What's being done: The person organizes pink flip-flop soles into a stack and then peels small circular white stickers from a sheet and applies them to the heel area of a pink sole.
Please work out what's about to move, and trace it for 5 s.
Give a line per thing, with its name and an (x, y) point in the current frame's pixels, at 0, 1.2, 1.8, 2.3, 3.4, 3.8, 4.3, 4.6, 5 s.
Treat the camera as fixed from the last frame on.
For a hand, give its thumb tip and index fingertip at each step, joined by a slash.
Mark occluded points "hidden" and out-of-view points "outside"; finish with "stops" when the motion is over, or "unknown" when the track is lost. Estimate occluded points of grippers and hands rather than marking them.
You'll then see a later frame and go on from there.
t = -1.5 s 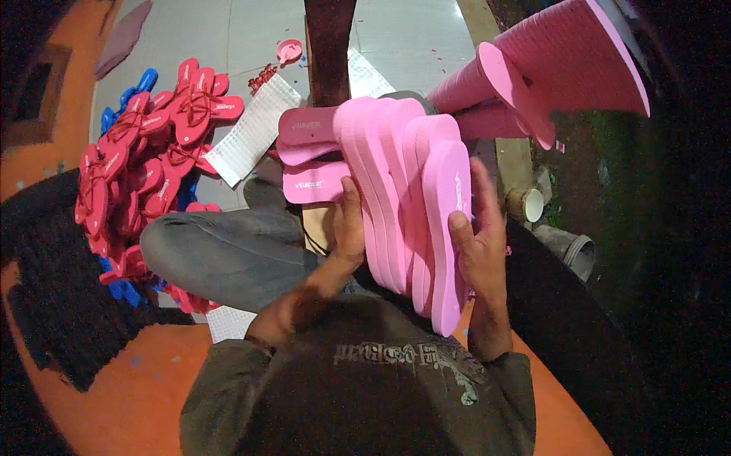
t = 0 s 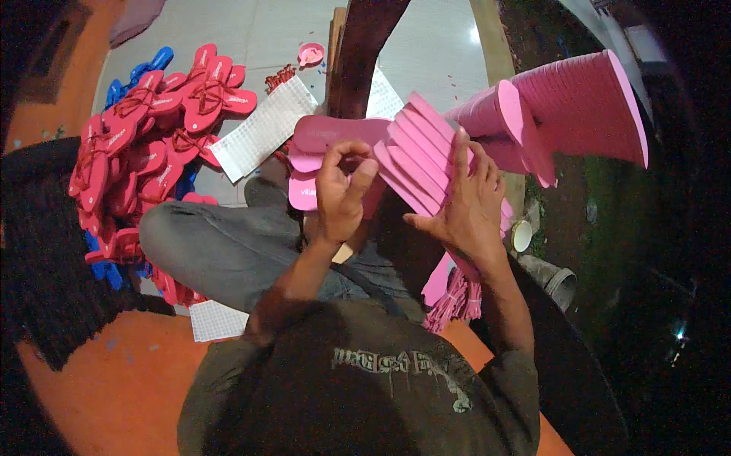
bunch of pink flip-flop soles: (423, 160) (292, 140) (365, 201) (368, 195) (363, 121) (362, 132) (362, 135) (354, 134) (353, 135)
left hand: (369, 156)/(362, 138) (218, 208)/(211, 134) (358, 195)/(331, 164) (375, 221)/(328, 173) (260, 122)/(282, 100) (262, 92)/(285, 111) (281, 158)/(279, 148) (295, 167)/(301, 140) (288, 159)/(296, 140)
right hand: (428, 209)/(470, 128) (302, 152)/(290, 99) (398, 174)/(393, 149) (359, 202)/(404, 133) (454, 122)/(428, 111) (437, 116)/(419, 114) (428, 116)/(415, 116) (423, 113)/(413, 115) (420, 116)/(412, 116)

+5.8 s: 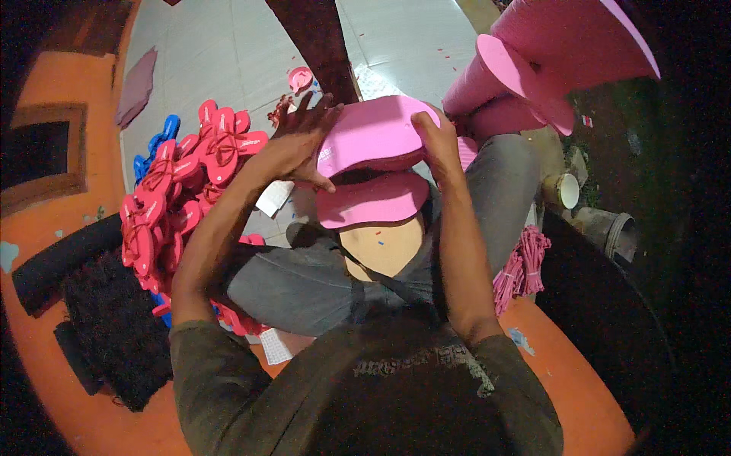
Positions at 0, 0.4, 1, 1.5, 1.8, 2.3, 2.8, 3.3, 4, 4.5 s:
pink flip-flop sole: hidden hidden (482, 260) (480, 255) (472, 283) (533, 261) (451, 236) (389, 174) (364, 136) (364, 136)
left hand: (327, 170)/(333, 105) (325, 176)/(332, 113) (327, 172)/(323, 119) (334, 172)/(324, 107) (340, 174)/(327, 116) (342, 166)/(326, 103) (403, 226)/(405, 210) (320, 185)/(307, 166) (334, 154)/(272, 106) (350, 160)/(322, 111)
right hand: (416, 116)/(417, 105) (419, 121)/(420, 113) (507, 159)/(528, 133) (464, 246)/(497, 232) (474, 249)/(490, 250) (540, 255)/(544, 244) (430, 282)/(418, 250) (469, 185)/(490, 147) (558, 130)/(554, 116) (472, 205)/(481, 202)

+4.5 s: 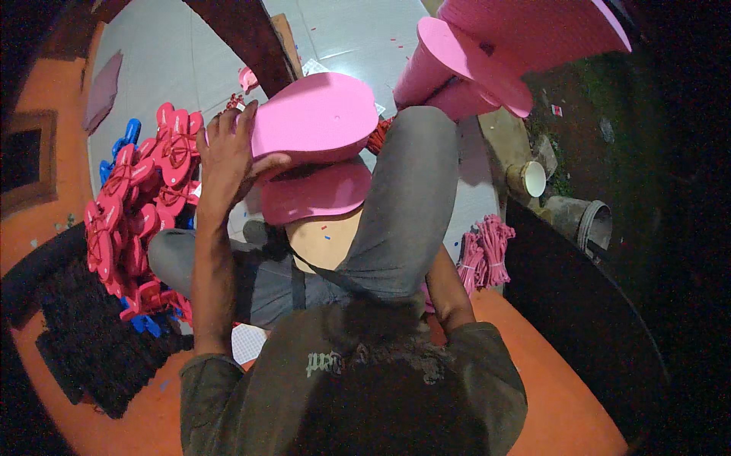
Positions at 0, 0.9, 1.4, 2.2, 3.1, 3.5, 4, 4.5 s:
pink flip-flop sole: (427, 296) (269, 119) (275, 113) (202, 144) hidden hidden hidden hidden
pink flip-flop sole: (473, 65) (473, 65) (476, 59) (253, 199) (253, 119) (231, 128) stops
pair of pink flip-flop soles: (316, 194) (316, 194) (316, 194) hidden (325, 191) (313, 214) (329, 185) (402, 110)
left hand: (282, 153)/(253, 105) (197, 123)/(198, 102) (217, 134)/(204, 115) (258, 176)/(239, 119) (255, 147)/(236, 92) (261, 150)/(238, 91) (308, 234)/(293, 134) (331, 237)/(298, 136)
right hand: (429, 195)/(439, 192) (336, 152)/(301, 124) (488, 101)/(503, 77) (302, 133)/(319, 114) (349, 180)/(361, 166) (334, 215)/(341, 185) (341, 126)/(355, 86) (373, 203)/(417, 89)

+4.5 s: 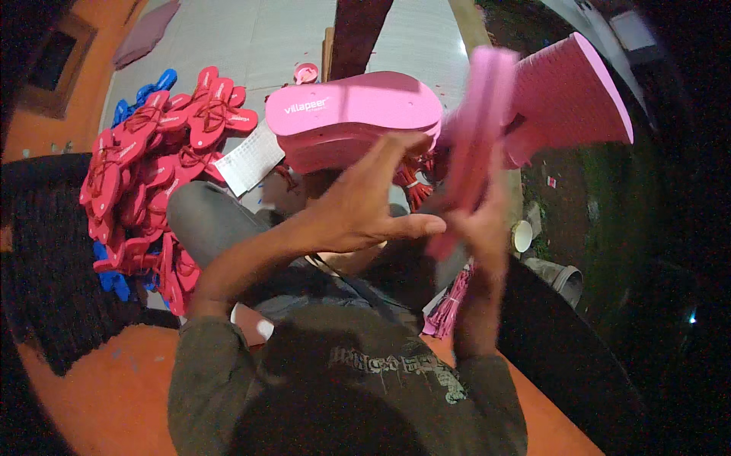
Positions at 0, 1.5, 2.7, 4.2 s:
pair of pink flip-flop soles: (475, 148) (356, 107) (378, 119) (414, 115)
left hand: (436, 219)/(418, 138) (260, 83)/(268, 82) (348, 150)/(383, 93) (214, 147)/(203, 142)
right hand: (438, 211)/(492, 137) (463, 94)/(471, 76) (436, 124)/(425, 124) (447, 169)/(466, 150)

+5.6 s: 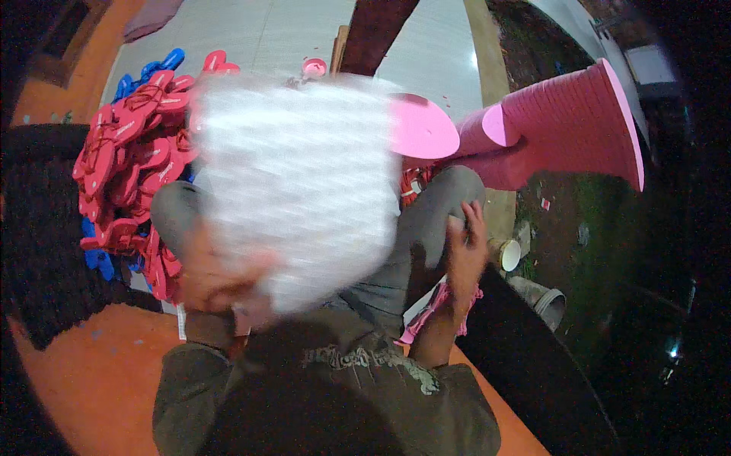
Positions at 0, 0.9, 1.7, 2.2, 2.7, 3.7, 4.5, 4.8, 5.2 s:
white sticker sheet: (297, 192) (412, 244) (401, 238) (408, 238) (400, 255) (389, 221) (381, 218) stops
left hand: (252, 244)/(232, 213) (409, 253)/(409, 244) (403, 250)/(398, 231) (411, 260)/(408, 236) (413, 293)/(410, 273) (387, 254)/(382, 230) (382, 254)/(377, 228) stops
right hand: (444, 225)/(477, 201) (446, 272)/(440, 276) (458, 265)/(455, 266) (454, 267)/(453, 269) (470, 267)/(474, 260) (398, 265)/(407, 252) (395, 257)/(402, 250) stops

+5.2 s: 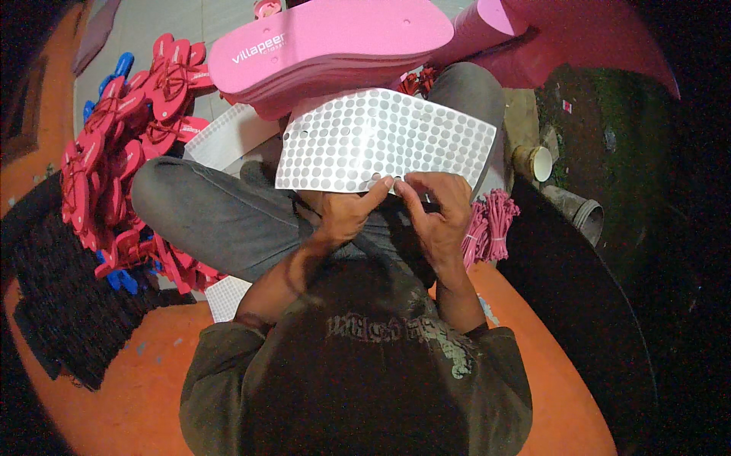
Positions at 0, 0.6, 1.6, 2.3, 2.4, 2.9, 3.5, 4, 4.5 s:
white sticker sheet: (384, 141) (379, 146) (397, 142) (380, 138) (382, 137) (397, 147) (396, 146) (413, 149) (400, 149)
left hand: (388, 185)/(374, 159) (391, 185)/(383, 167) (414, 180)/(416, 171) (412, 172)/(413, 164) (411, 175)/(412, 166) (413, 186)/(415, 181) (410, 179)/(406, 171) (418, 188)/(415, 174) (420, 189)/(415, 183)
right hand: (402, 186)/(407, 179) (405, 188)/(411, 180) (432, 190)/(439, 176) (432, 193)/(444, 184) (425, 193)/(441, 181) (423, 193)/(449, 173) (427, 196)/(451, 176) (430, 198)/(473, 180) (431, 197)/(473, 180)

